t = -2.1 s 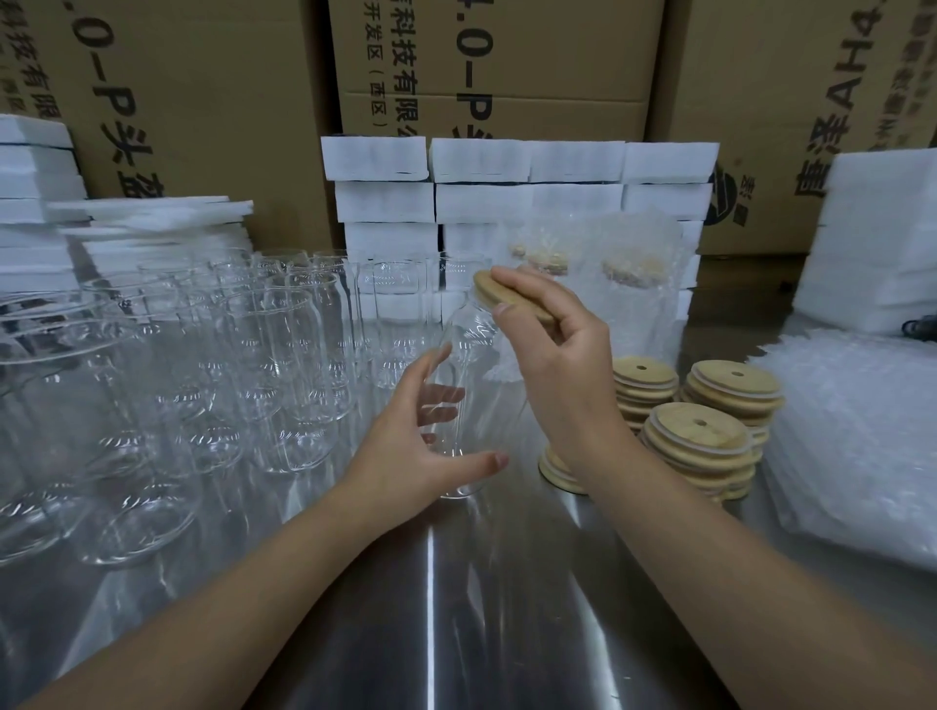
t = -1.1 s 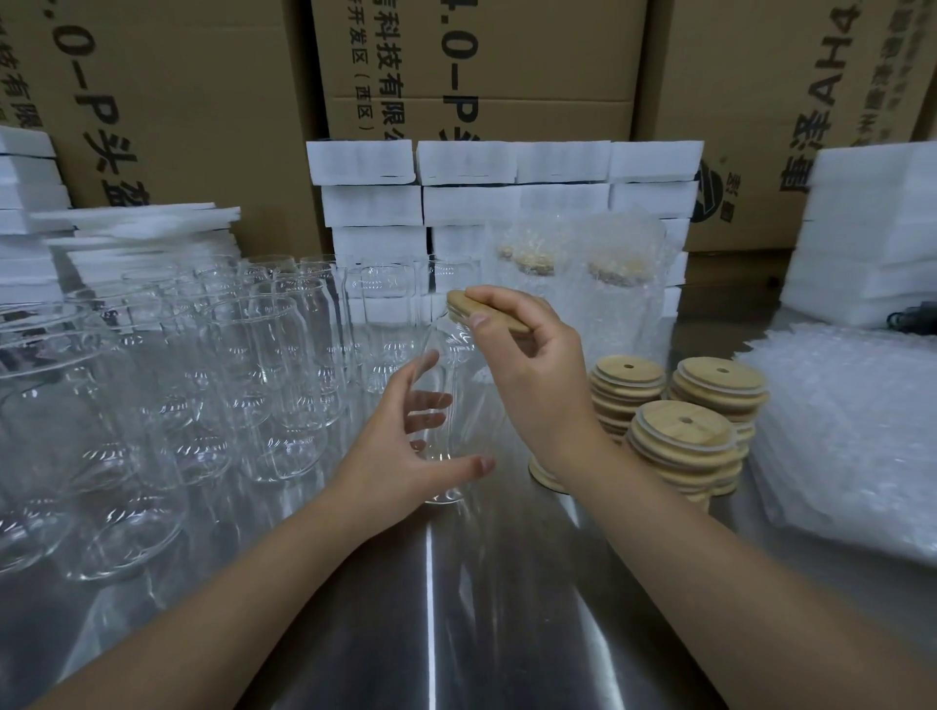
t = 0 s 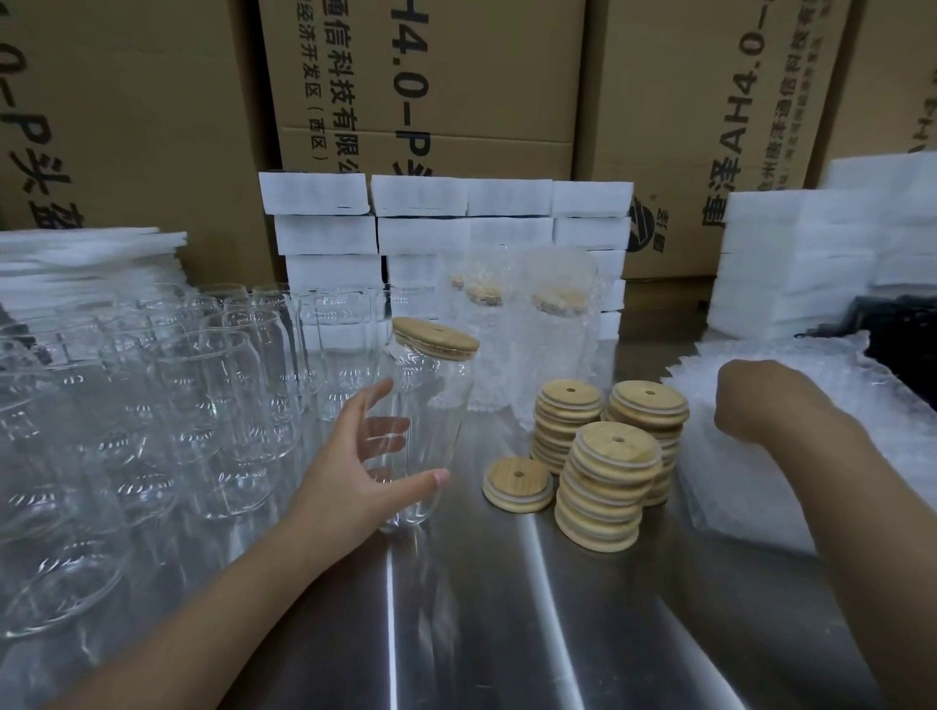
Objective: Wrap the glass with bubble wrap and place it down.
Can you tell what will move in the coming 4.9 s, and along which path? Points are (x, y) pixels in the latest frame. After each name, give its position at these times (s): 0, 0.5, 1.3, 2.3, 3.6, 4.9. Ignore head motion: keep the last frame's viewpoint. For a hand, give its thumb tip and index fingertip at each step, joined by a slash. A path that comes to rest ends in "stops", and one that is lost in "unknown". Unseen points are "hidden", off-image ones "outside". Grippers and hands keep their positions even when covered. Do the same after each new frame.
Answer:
clear glass jar: (419, 430) (417, 425) (365, 387) (326, 374) (348, 381) (349, 380)
round wooden lid: (435, 338) (434, 332) (362, 289) (315, 273) (336, 284) (340, 283)
bubble wrap bag: (805, 422) (768, 416) (590, 470) (405, 445) (436, 481) (433, 479)
left hand: (448, 485)/(397, 375) (449, 478)/(394, 370) (417, 430)/(333, 342) (389, 402)/(289, 330) (409, 420)/(314, 339) (409, 424)/(318, 339)
right hand: (731, 411)/(735, 397) (718, 368)/(721, 363) (518, 470)/(521, 468) (395, 485)/(403, 378) (419, 454)/(422, 462) (409, 517)/(398, 511)

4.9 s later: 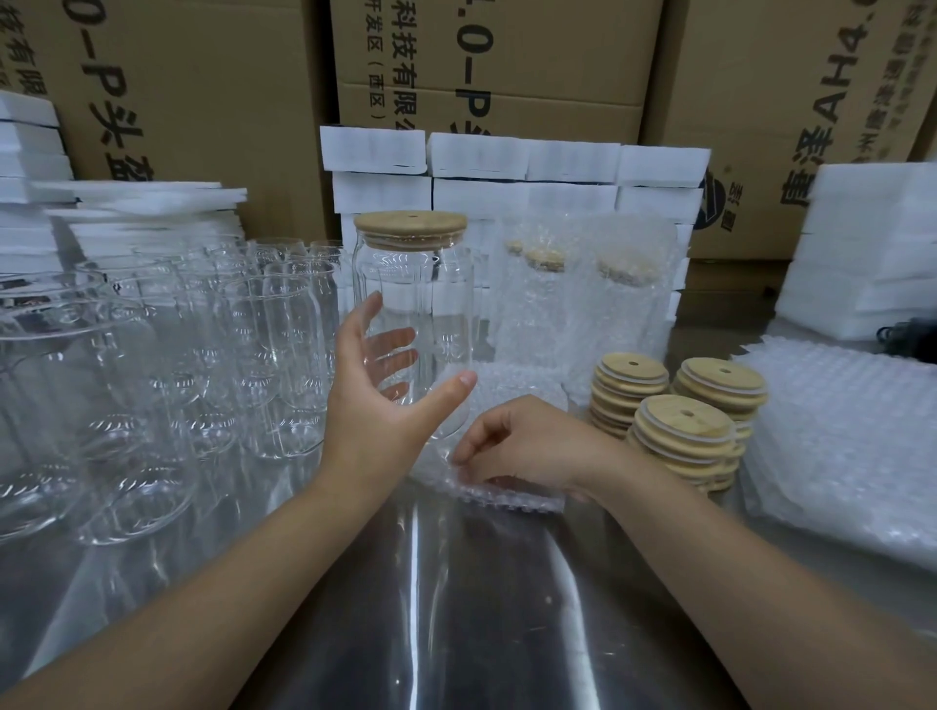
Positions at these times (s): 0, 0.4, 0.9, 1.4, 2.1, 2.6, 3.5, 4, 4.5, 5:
clear glass jar: (414, 329) (413, 331) (419, 332) (435, 342) (459, 366) (496, 361) (522, 337) (550, 315) (523, 337) (482, 347)
round wooden lid: (411, 227) (410, 226) (415, 227) (435, 235) (470, 267) (544, 276) (603, 271) (616, 251) (594, 252) (500, 266)
bubble wrap bag: (495, 436) (494, 437) (493, 429) (491, 441) (493, 425) (497, 419) (492, 407) (489, 388) (477, 382) (474, 401)
left hand: (474, 378)/(384, 286) (475, 378)/(383, 285) (477, 382)/(393, 287) (485, 392)/(406, 295) (501, 407)/(425, 312) (474, 375)/(437, 313) (464, 426)/(429, 400) (447, 382)/(427, 377) (520, 430)/(461, 329) (521, 432)/(421, 294)
right hand: (460, 476)/(452, 468) (460, 466)/(449, 468) (450, 493)/(431, 445) (466, 434)/(452, 404) (461, 369)/(470, 321) (482, 338)/(490, 336) (524, 308)/(530, 313) (519, 285)/(545, 295) (502, 308)/(537, 296) (436, 372)/(494, 290)

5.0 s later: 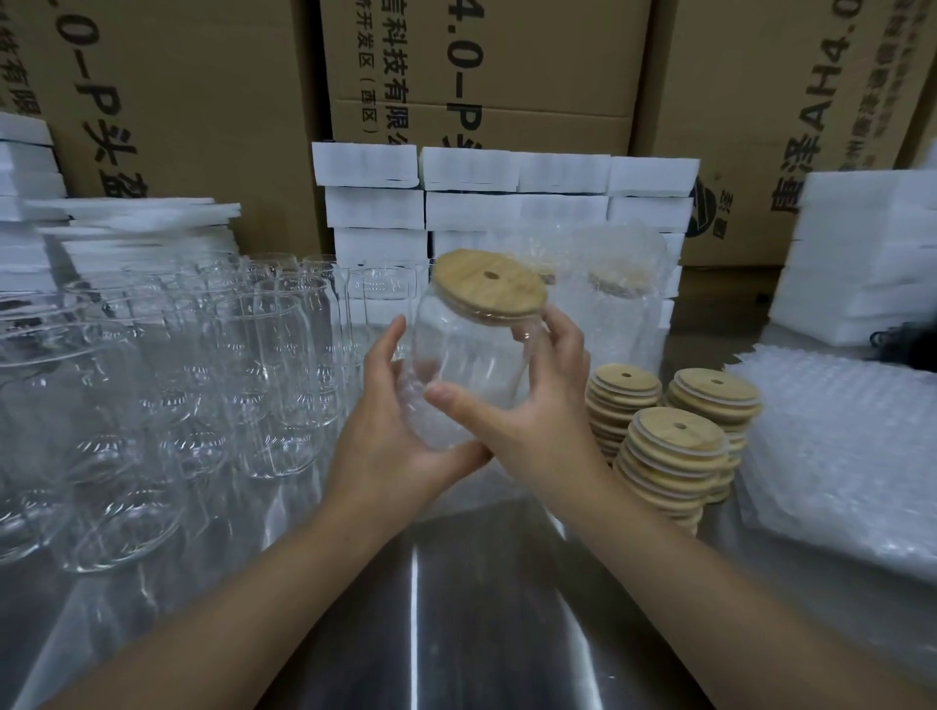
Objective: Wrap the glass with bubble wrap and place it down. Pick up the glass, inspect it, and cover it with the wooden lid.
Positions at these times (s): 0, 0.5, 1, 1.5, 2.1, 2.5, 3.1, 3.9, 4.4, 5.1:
clear glass jar: (470, 366) (420, 411) (437, 416) (503, 383) (494, 381) (515, 324) (525, 341) (535, 344) stops
round wooden lid: (489, 283) (389, 312) (444, 325) (534, 309) (515, 303) (522, 248) (528, 264) (535, 283) stops
bubble wrap bag: (466, 417) (438, 434) (430, 421) (509, 353) (504, 352) (511, 309) (515, 330) (532, 326) stops
clear glass jar: (452, 311) (452, 311) (452, 311) (452, 311) (452, 311) (452, 311) (452, 311) (447, 316) (463, 203) (424, 362)
left hand: (513, 450)/(411, 311) (448, 377)/(348, 300) (454, 366)/(366, 279) (513, 481)/(457, 366) (504, 472)/(414, 352) (501, 494)/(457, 375) (504, 494)/(483, 388) (504, 498)/(497, 400) (494, 478)/(466, 395) (462, 429)/(389, 351)
right hand: (425, 392)/(484, 306) (426, 434)/(468, 310) (399, 460)/(446, 344) (482, 328)/(564, 273) (453, 361)/(539, 288) (486, 288)/(533, 239) (482, 306)/(529, 241) (460, 296)/(446, 294) (458, 200)/(466, 185) (426, 397)/(449, 387)

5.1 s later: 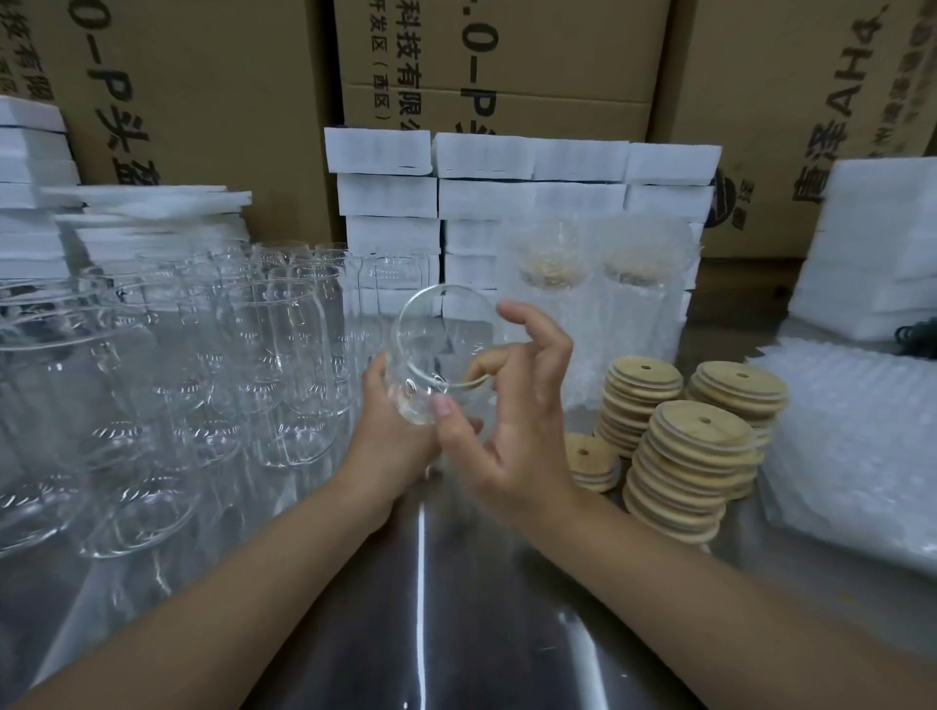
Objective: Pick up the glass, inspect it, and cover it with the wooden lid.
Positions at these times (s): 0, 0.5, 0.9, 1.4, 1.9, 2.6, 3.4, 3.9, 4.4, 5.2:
clear glass jar: (439, 351) (451, 374) (459, 381) (465, 392) (461, 382) (439, 372) (459, 386) (453, 369) (446, 380) (449, 380)
left hand: (477, 420)/(403, 341) (458, 431)/(434, 357) (465, 406)/(429, 324) (477, 436)/(434, 334) (490, 451)/(431, 342) (497, 443)/(420, 337) (488, 432)/(440, 342) (491, 410)/(445, 369) (451, 351)/(460, 386) (394, 342)/(495, 442)
right hand: (445, 386)/(467, 377) (400, 410)/(465, 304) (409, 402)/(486, 325) (437, 363)/(503, 342) (512, 314)/(515, 309) (468, 369)/(465, 285) (414, 385)/(451, 321) (512, 321)/(489, 283) (499, 336)/(457, 331) (484, 337)/(452, 309)

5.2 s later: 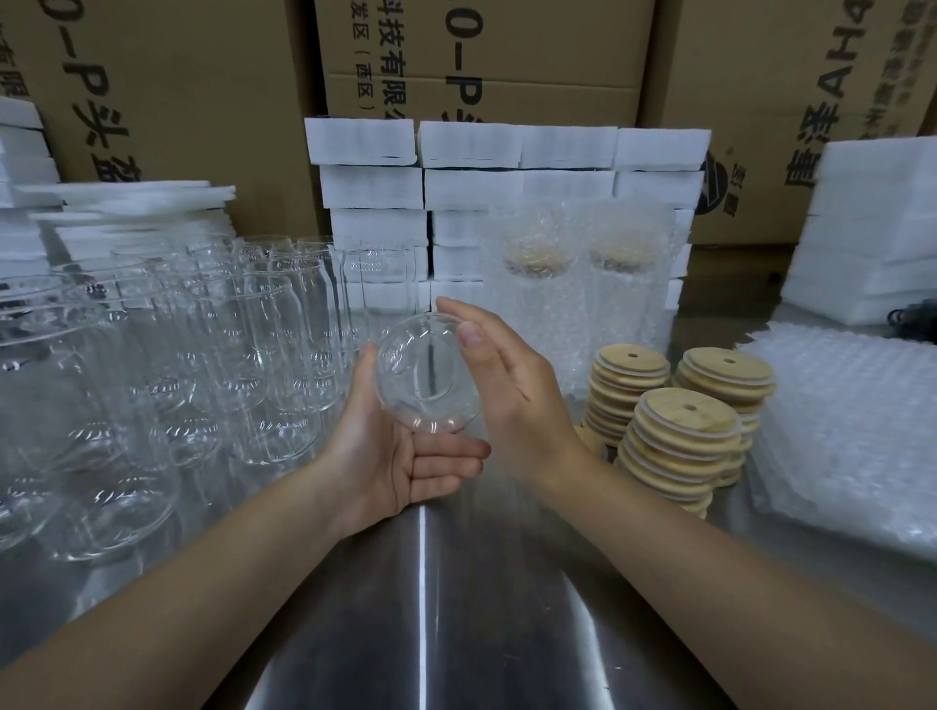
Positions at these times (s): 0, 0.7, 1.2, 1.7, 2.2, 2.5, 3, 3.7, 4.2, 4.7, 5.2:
clear glass jar: (429, 372) (425, 369) (434, 374) (434, 375) (436, 375) (433, 377) (436, 359) (475, 350) (498, 323) (499, 337) (490, 337)
left hand: (373, 335)/(478, 434) (376, 342)/(469, 421) (378, 337)/(482, 426) (377, 338)/(483, 430) (384, 339)/(475, 440) (382, 342)/(479, 443) (395, 338)/(479, 393) (507, 458)/(433, 337) (448, 362)/(475, 352) (449, 360)/(483, 375) (482, 412)/(470, 367)
right hand: (461, 327)/(431, 299) (393, 378)/(420, 297) (382, 395)/(437, 311) (405, 351)/(442, 314) (458, 321)/(430, 309) (432, 334)/(419, 308) (375, 427)/(419, 370) (446, 327)/(510, 276) (489, 304)/(515, 290) (482, 301)/(523, 301) (459, 321)/(542, 265)

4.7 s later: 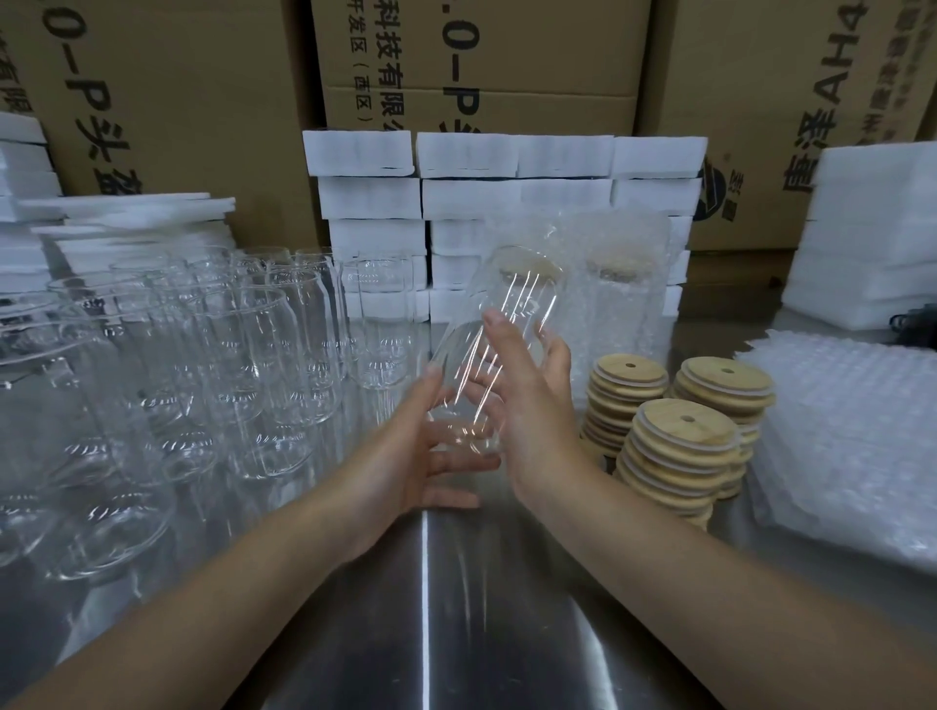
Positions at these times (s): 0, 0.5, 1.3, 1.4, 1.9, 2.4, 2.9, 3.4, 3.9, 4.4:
clear glass jar: (495, 348) (486, 349) (488, 337) (489, 337) (488, 346) (489, 341) (456, 377) (403, 363) (403, 363) (422, 370)
round wooden lid: (580, 458) (580, 458) (580, 458) (580, 458) (580, 458) (580, 458) (580, 458) (566, 470) (507, 479) (526, 312)
left hand: (444, 374)/(480, 386) (477, 426)/(467, 378) (495, 432)/(462, 370) (493, 436)/(449, 362) (456, 402)/(446, 385) (430, 352)/(470, 376) (449, 391)/(474, 394) (442, 383)/(408, 361) (462, 384)/(389, 350) (461, 407)/(402, 348)
right hand: (477, 313)/(520, 311) (454, 334)/(538, 276) (449, 337)/(539, 278) (455, 333)/(528, 288) (468, 327)/(516, 306) (474, 307)/(506, 307) (428, 335)/(503, 300) (502, 405)/(510, 393) (456, 495)/(462, 443) (493, 303)/(517, 249)

